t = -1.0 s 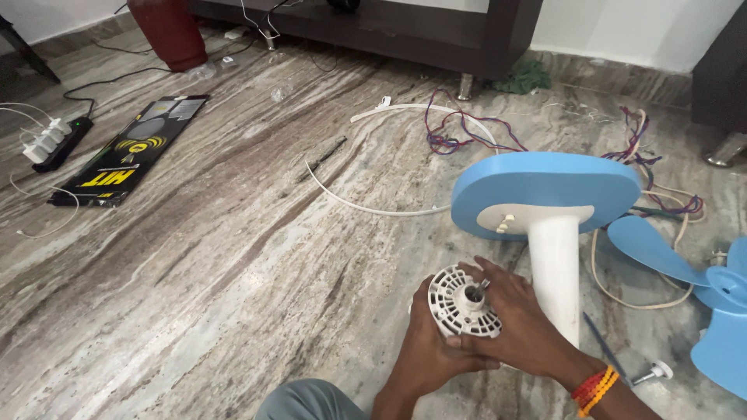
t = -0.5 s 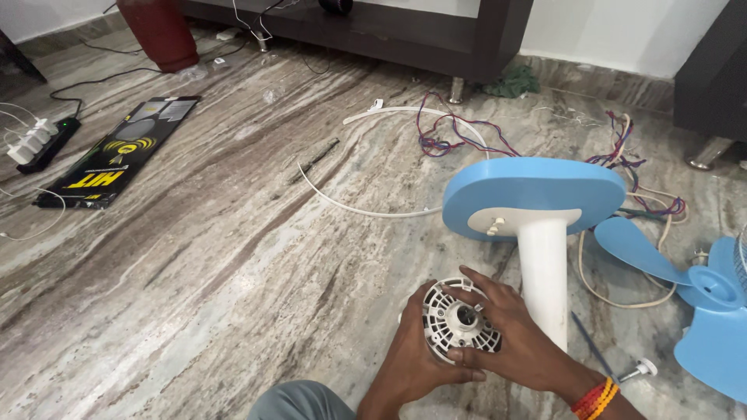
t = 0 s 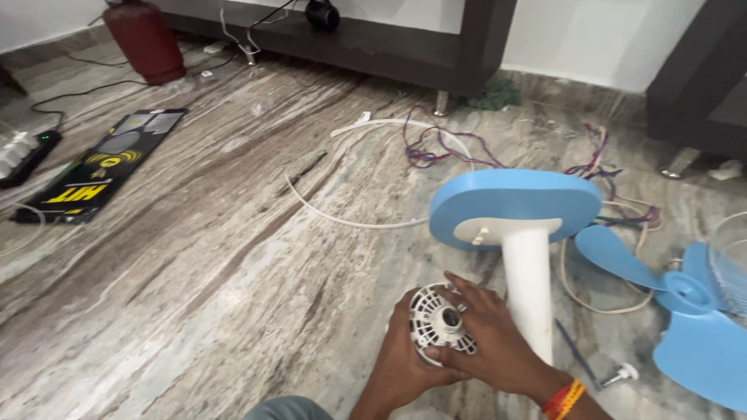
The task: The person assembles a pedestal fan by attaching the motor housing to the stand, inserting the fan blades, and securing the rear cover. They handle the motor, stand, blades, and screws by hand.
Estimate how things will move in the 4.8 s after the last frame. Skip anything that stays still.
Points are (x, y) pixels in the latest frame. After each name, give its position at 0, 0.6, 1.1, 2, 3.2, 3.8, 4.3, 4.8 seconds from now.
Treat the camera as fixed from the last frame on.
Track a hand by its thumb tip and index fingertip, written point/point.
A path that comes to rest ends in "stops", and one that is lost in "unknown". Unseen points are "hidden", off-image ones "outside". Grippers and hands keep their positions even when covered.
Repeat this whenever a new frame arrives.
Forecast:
white round slotted motor housing: (442, 323) (446, 320) (450, 321) (457, 321) stops
right hand: (432, 354)/(437, 289) (452, 328)/(450, 290) (464, 317)/(469, 296) (468, 309)/(476, 305) (477, 311)/(473, 302) (467, 307)/(477, 307) stops

